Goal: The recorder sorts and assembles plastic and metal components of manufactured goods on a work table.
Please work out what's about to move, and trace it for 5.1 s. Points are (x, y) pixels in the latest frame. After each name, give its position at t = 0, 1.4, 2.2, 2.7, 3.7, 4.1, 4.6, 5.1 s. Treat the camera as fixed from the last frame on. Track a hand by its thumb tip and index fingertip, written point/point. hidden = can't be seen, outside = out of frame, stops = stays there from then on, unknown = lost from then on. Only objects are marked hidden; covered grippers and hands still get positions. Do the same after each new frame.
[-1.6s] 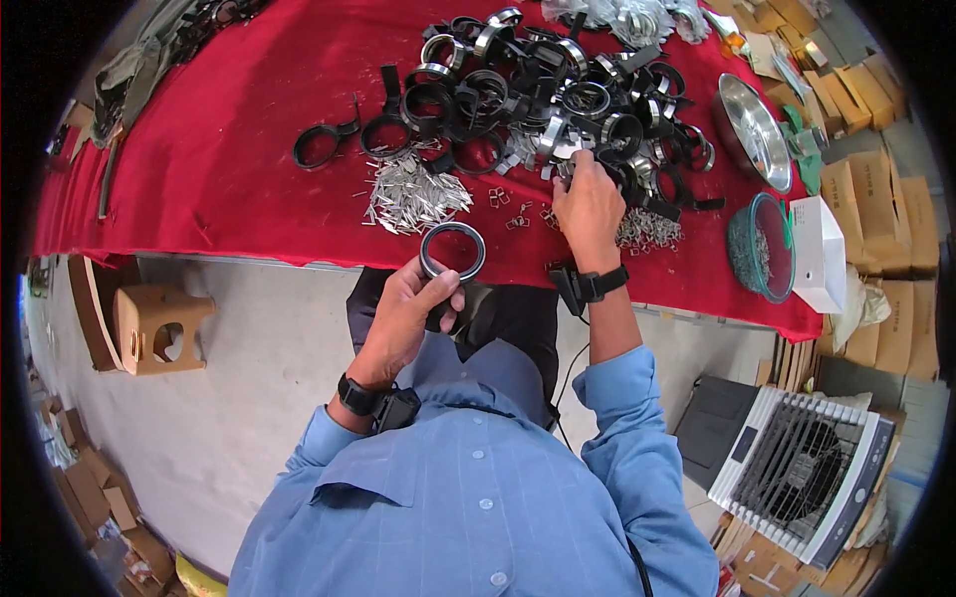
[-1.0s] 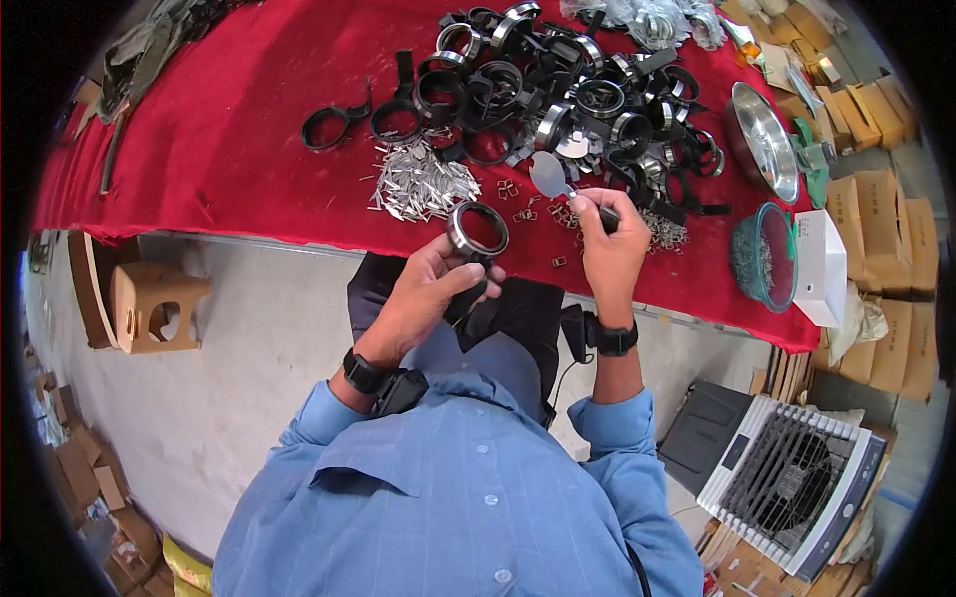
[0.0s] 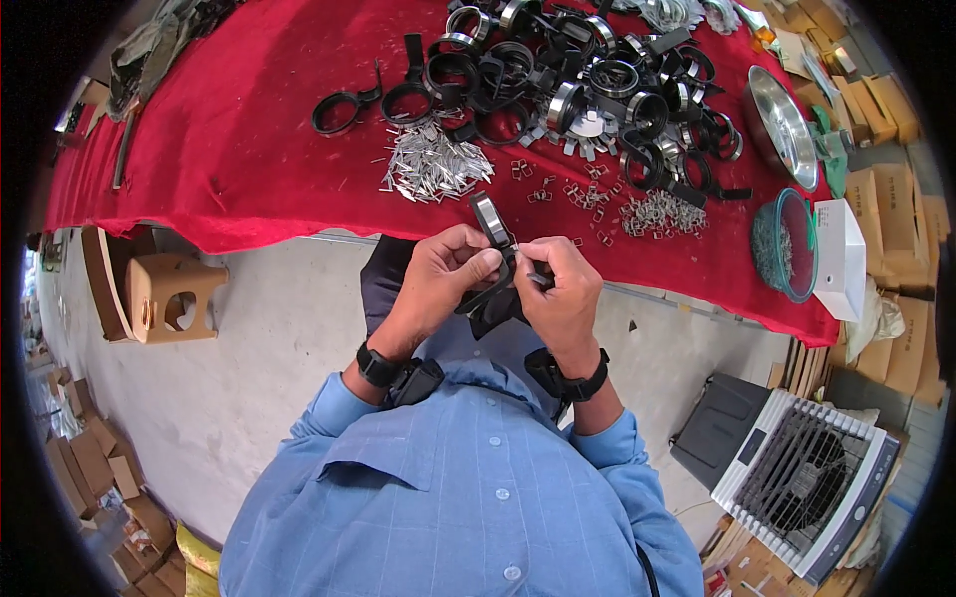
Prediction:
black handled ring with steel band: (491, 227) (492, 266) (497, 250) (486, 276) (439, 273) (431, 272) stops
round steel lid with tab: (503, 225) (495, 264) (500, 239) (475, 259) (423, 264) (415, 263) (431, 251) (444, 247)
small black hand tool: (542, 279) (548, 281) (586, 270) (543, 310) (480, 209) (468, 205) (502, 243) (488, 277)
small wire spring: hidden hidden (553, 250) (502, 269) (449, 265) (440, 263) hidden hidden
thin metal pin: hidden hidden hidden hidden hidden hidden (473, 230) (439, 261)
left hand: (496, 253)/(489, 254) (479, 280)/(491, 255) (479, 260)/(492, 242) (488, 259)/(489, 254) (431, 267)/(439, 257) (422, 269)/(428, 255) (412, 264)/(418, 247) (421, 264)/(426, 247)
right hand: (524, 258)/(530, 250) (521, 266)/(512, 258) (567, 248)/(571, 244) (521, 278)/(522, 269) (465, 205)/(472, 198) (467, 206)/(474, 196) (478, 233)/(475, 220) (455, 264)/(457, 257)

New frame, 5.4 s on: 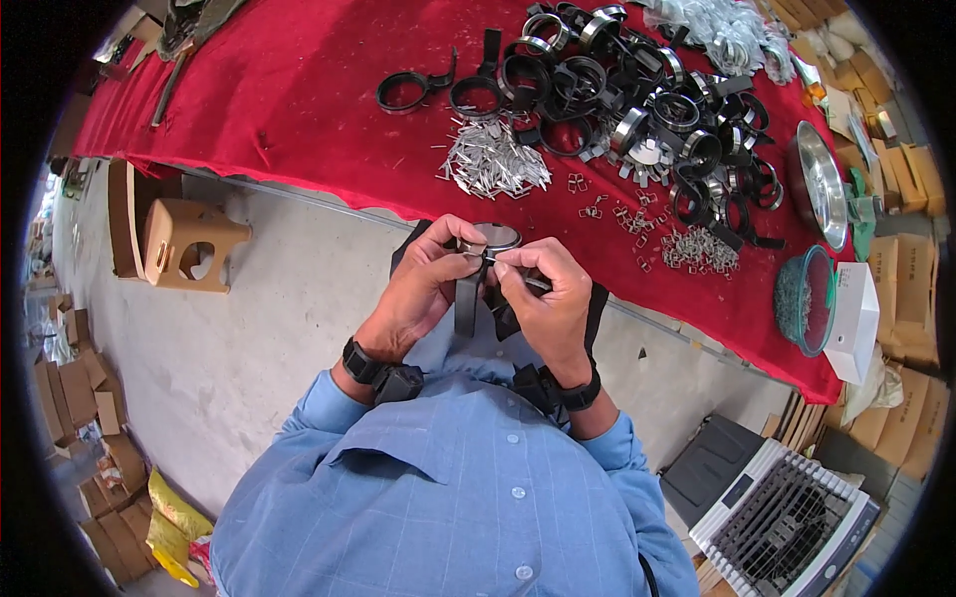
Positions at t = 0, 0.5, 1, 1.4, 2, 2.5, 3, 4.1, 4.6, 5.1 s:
black handled ring with steel band: (482, 251) (489, 244) (482, 214) (466, 214) (458, 207) (458, 206) (470, 218) (475, 224) (488, 233) (495, 247)
round steel lid with tab: (493, 236) (493, 229) (484, 210) (472, 210) (460, 204) (460, 204) (475, 216) (481, 220) (496, 217) (506, 231)
small black hand tool: (536, 282) (548, 273) (541, 262) (507, 262) (502, 258) (523, 265) (504, 274) (497, 272) (536, 258) (536, 263)
left hand: (474, 258)/(477, 237) (483, 261)/(485, 235) (484, 259)/(483, 231) (497, 281)/(485, 242) (489, 266)/(484, 240) (477, 271)/(462, 237) (502, 285)/(491, 248) (491, 248)/(461, 177) (467, 246)/(485, 217) (489, 255)/(502, 230)
right hand: (505, 267)/(507, 259) (515, 268)/(524, 248) (524, 261)/(535, 245) (473, 277)/(503, 266) (482, 266)/(488, 264) (516, 260)/(522, 253) (485, 275)/(510, 274) (481, 269)/(505, 265) (514, 253)/(518, 254) (517, 263)/(526, 256)

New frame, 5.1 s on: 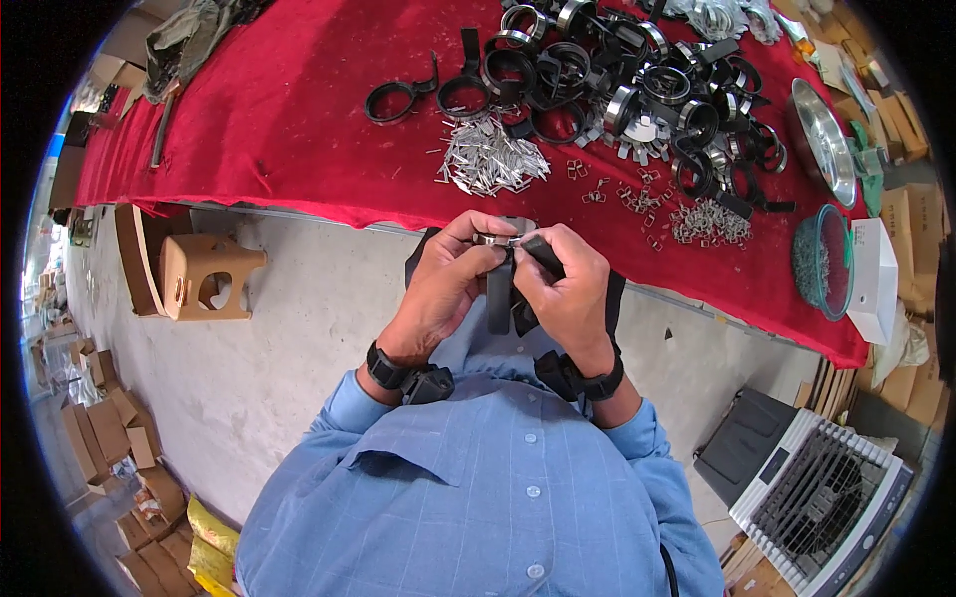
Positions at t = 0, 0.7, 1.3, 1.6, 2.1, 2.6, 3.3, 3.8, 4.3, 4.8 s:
black handled ring with steel band: (500, 243) (496, 244) (477, 202) (471, 202) (467, 203) (451, 206) (366, 160) hidden hidden hidden
black handled ring with steel band: (390, 103) (390, 103) (390, 103) (390, 103) (390, 103) (390, 103) (390, 103) (386, 102) (367, 122) (430, 160)
round steel lid with tab: (509, 227) (509, 226) (479, 196) (476, 198) (472, 201) (459, 208) (362, 152) hidden hidden hidden
small black hand tool: (544, 255) (540, 256) (529, 252) (520, 253) (527, 248) (533, 243) (527, 253) (652, 202) (647, 224) (641, 246)
left hand: (495, 252)/(506, 226) (494, 249)/(508, 229) (490, 248)/(489, 218) (511, 269)/(496, 226) (511, 264)/(497, 225) (514, 276)/(423, 198) (385, 157)/(365, 122) (370, 122)/(374, 89) (360, 126)/(358, 123) (421, 194)/(433, 129)
right hand: (524, 257)/(533, 249) (525, 255)/(527, 245) (512, 250)/(527, 247) (489, 263)/(520, 254) (493, 256)/(511, 252) (507, 255)/(511, 240) (530, 263)/(517, 250) (635, 192)/(647, 183) (645, 168)/(655, 157) (625, 230)/(635, 232)

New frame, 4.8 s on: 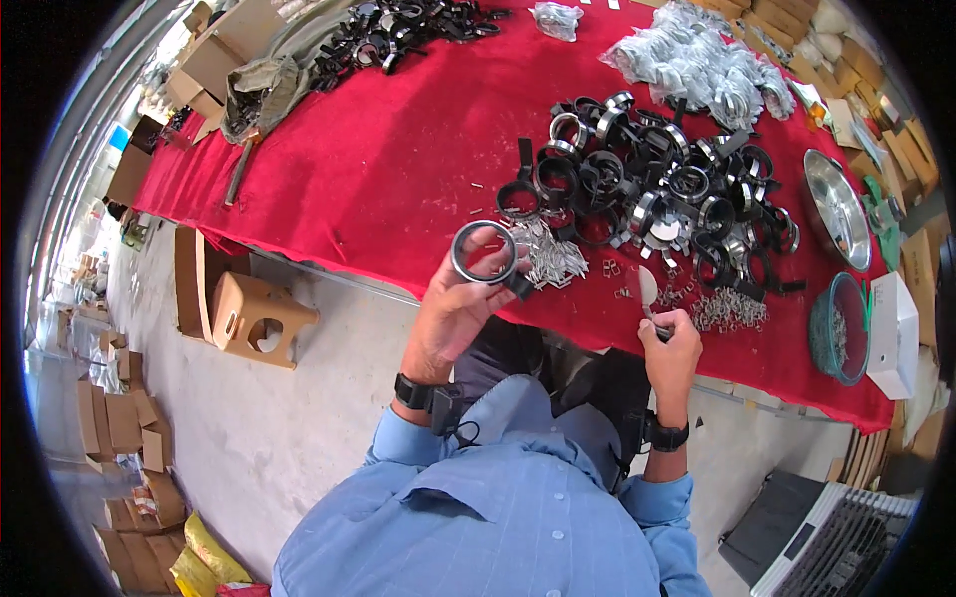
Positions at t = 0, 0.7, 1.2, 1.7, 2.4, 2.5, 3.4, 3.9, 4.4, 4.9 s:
black handled ring with steel band: (485, 254) (563, 299) (575, 305) (576, 308) (573, 326) (575, 325) (568, 322) (565, 320) (549, 323) (550, 339)
round steel lid with tab: (647, 287) (639, 287) (584, 300) (581, 305) (570, 325) (572, 324) (567, 322) (565, 320) (554, 313) (542, 328)
small black hand tool: (663, 331) (662, 341) (617, 362) (615, 360) (628, 347) (629, 347) (622, 337) (615, 332) (639, 282) (601, 357)
left hand: (477, 282)/(489, 227) (557, 315)/(569, 300) (570, 326)/(573, 320) (571, 328)/(572, 324) (555, 330)/(573, 328) (557, 331)/(574, 330) (553, 328)/(573, 325) (551, 345)/(559, 309) (535, 329)/(545, 315) (547, 326)/(553, 316)
right hand: (649, 318)/(658, 319) (648, 324)/(654, 312) (601, 339)/(609, 334) (597, 341)/(604, 335) (601, 329)/(600, 305) (599, 330)/(593, 306) (595, 320)/(583, 305) (587, 318)/(581, 314) (631, 273)/(639, 265) (578, 334)/(577, 323)

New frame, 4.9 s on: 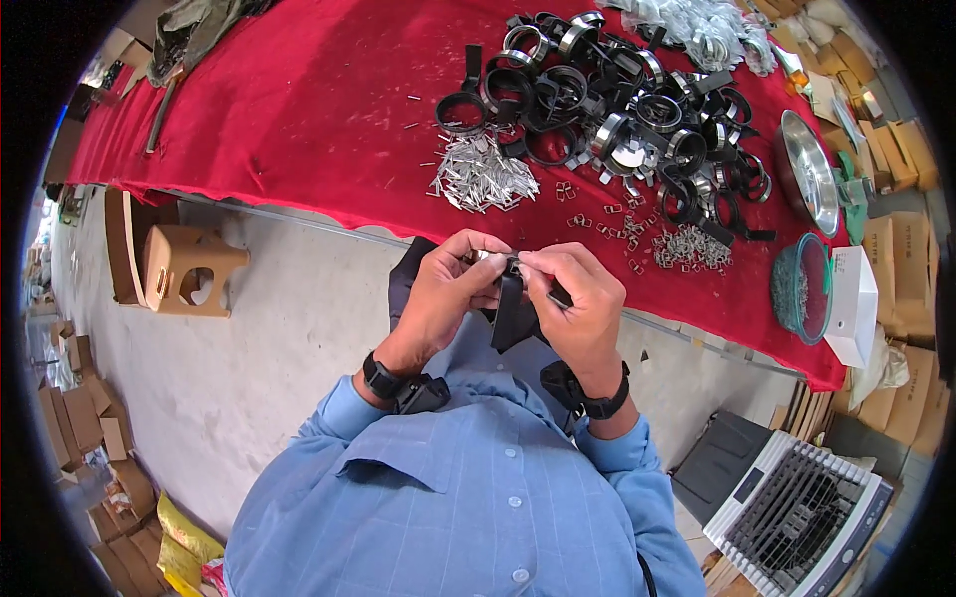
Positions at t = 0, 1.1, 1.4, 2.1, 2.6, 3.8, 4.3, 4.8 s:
black handled ring with steel band: (500, 273) (470, 272) (470, 271) (465, 269) (466, 267) (482, 255) (469, 233) (447, 223)
round steel lid with tab: (490, 260) (457, 262) (456, 260) (473, 252) (476, 250) (486, 243) (471, 224) (452, 220)
small black hand tool: (559, 296) (530, 212) (530, 229) (527, 277) (519, 289) (536, 284) (535, 259) (498, 270)
small wire spring: (512, 260) (478, 264) (476, 262) hidden hidden hidden hidden hidden
left hand: (495, 257)/(503, 246) (458, 267)/(470, 255) (457, 264)/(469, 251) (453, 268)/(461, 249) (458, 269)/(466, 248) (476, 268)/(479, 245) (472, 265)/(471, 241) (484, 286)/(467, 251)
right hand: (532, 268)/(533, 255) (524, 213)/(529, 203) (526, 212)/(530, 203) (507, 269)/(502, 252) (492, 276)/(501, 243) (503, 268)/(521, 239) (532, 265)/(527, 250) (458, 289)/(496, 265)

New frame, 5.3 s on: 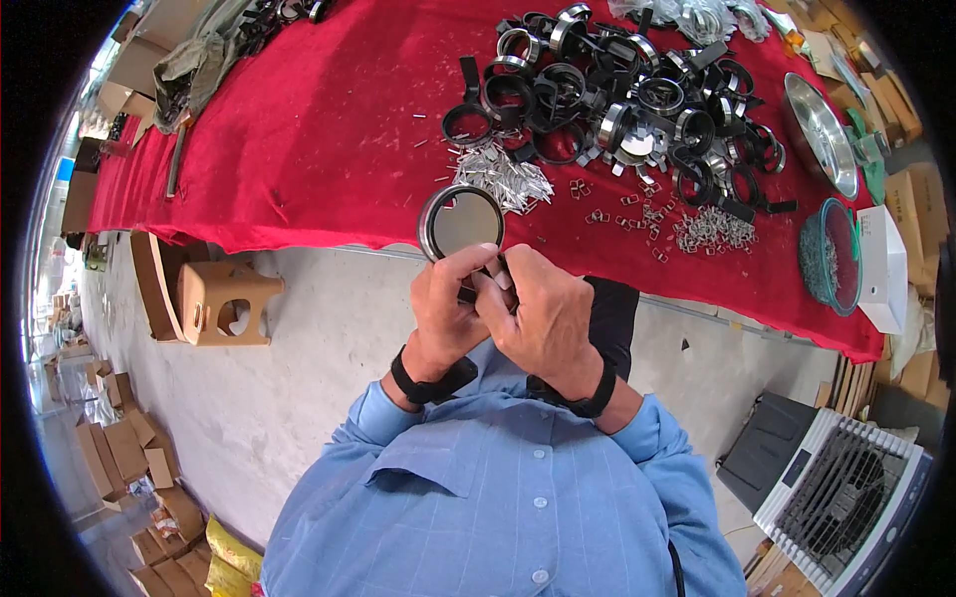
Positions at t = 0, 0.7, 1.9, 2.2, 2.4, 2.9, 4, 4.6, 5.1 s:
black handled ring with steel band: (468, 124) (468, 124) (468, 121) (415, 99) (464, 157) (541, 227) (532, 255) (545, 262) (528, 254)
round steel lid with tab: hidden hidden hidden (607, 194) (611, 206) (569, 216) (531, 253) (543, 260) (527, 247)
small black hand tool: (503, 269) (520, 274) (630, 237) (651, 230) (656, 240) (611, 285) (601, 272) (599, 271) (653, 205)
left hand: (511, 280)/(492, 250) (504, 290)/(483, 251) (442, 135)/(446, 122) (380, 88)/(400, 93) (421, 141)/(457, 148) (538, 248)/(550, 232) (512, 262)/(536, 249) (528, 277)/(536, 253) (511, 270)/(524, 261)
right hand: (490, 278)/(510, 278) (500, 284)/(521, 267) (645, 190)/(652, 188) (630, 219)/(636, 213) (632, 231)/(635, 225) (590, 262)/(598, 255) (573, 262)/(587, 232) (571, 262)/(564, 241) (642, 194)/(654, 196)

